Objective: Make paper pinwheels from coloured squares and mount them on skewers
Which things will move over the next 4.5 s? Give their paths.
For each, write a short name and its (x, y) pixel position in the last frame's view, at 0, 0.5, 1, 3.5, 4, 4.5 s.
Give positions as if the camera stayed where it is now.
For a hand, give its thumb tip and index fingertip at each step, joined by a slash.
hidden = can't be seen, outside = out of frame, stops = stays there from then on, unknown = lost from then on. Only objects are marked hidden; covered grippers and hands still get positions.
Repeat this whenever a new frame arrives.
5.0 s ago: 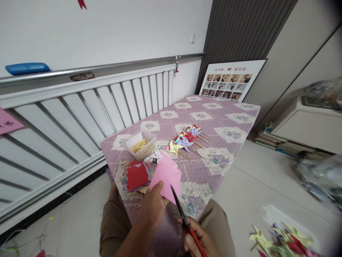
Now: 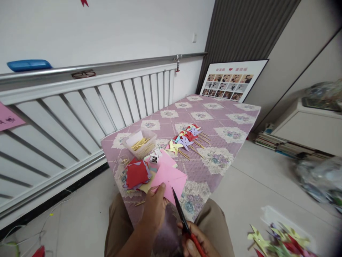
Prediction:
pink paper square with diagonal cuts: (169, 181) (172, 183) (174, 181) (121, 203) (136, 203) (157, 190)
red-handled scissors: hidden hidden (191, 223) (185, 178) (188, 178) (189, 178)
left hand: (166, 182)/(168, 188) (169, 182)/(172, 181) (171, 182)/(171, 181) (122, 204)/(121, 203) (136, 203)/(136, 201) (154, 189)/(153, 191)

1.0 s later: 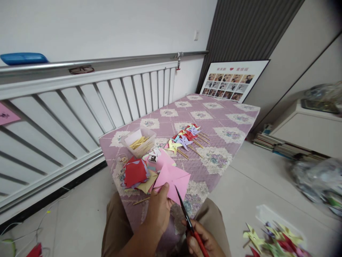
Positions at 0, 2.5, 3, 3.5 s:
pink paper square with diagonal cuts: (173, 181) (119, 202) (134, 203) (155, 189)
red-handled scissors: (189, 223) (183, 178) (186, 178) (188, 178)
left hand: (170, 182)/(170, 181) (120, 203)/(118, 203) (134, 203)/(134, 200) (152, 189)/(151, 190)
right hand: (187, 236)/(179, 228) (187, 183)/(185, 176) (189, 182)/(188, 174) (174, 207)/(173, 199)

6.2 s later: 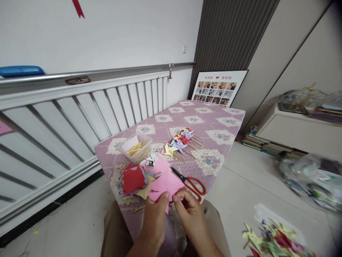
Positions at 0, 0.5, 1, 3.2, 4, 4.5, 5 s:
pink paper square with diagonal cuts: (166, 187) (163, 193) (160, 200) (162, 191) (161, 191) (155, 184) (154, 186)
right hand: (173, 195)/(174, 204) (176, 192)/(175, 188) (158, 199)/(156, 192) (168, 192)/(169, 192) (166, 191)/(168, 195) (172, 200)/(168, 189) (165, 203)/(163, 187)

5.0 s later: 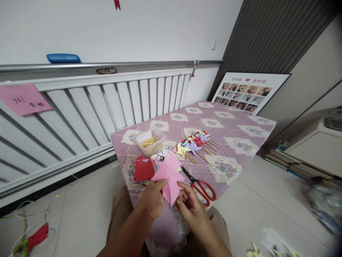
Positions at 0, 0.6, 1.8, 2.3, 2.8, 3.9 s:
pink paper square with diagonal cuts: (168, 180) (170, 182) (174, 184) (174, 185) (172, 185) (178, 193)
right hand: (178, 199)/(177, 184) (182, 197)/(178, 187) (180, 189)/(181, 199) (180, 190)/(182, 200) (193, 184)/(195, 178) (175, 195)/(171, 188)

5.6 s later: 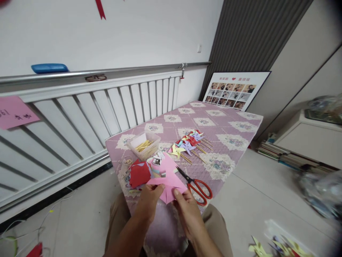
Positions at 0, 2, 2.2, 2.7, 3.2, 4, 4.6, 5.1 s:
pink paper square with diagonal cuts: (167, 186) (168, 193) (169, 193) (169, 192) (165, 185) (167, 187) (168, 187) (164, 187)
right hand: (174, 187)/(172, 185) (174, 195)/(178, 204) (176, 195)/(179, 203) (181, 187)/(181, 183) (175, 206)/(168, 193) (173, 193)/(174, 202) (174, 192)/(176, 201) (181, 191)/(182, 188)

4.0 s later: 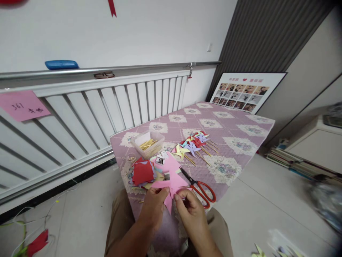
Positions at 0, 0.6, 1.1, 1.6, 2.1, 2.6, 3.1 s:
pink paper square with diagonal cuts: (170, 187) (171, 187) (167, 187) (170, 194) (168, 197) (167, 196) hidden
left hand: (171, 188)/(170, 190) (172, 188)/(171, 191) (167, 185)/(167, 191) (168, 194)/(167, 197) stops
right hand: (177, 194)/(177, 202) (178, 193)/(179, 202) (185, 192)/(186, 189) (179, 183)/(179, 179) (179, 191)/(176, 193) (177, 195)/(172, 195) (184, 186)/(183, 186)

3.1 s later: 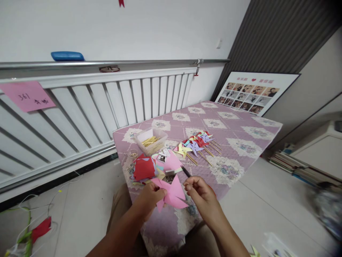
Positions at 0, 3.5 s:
right hand: (187, 184)/(186, 184) (176, 192)/(181, 168)

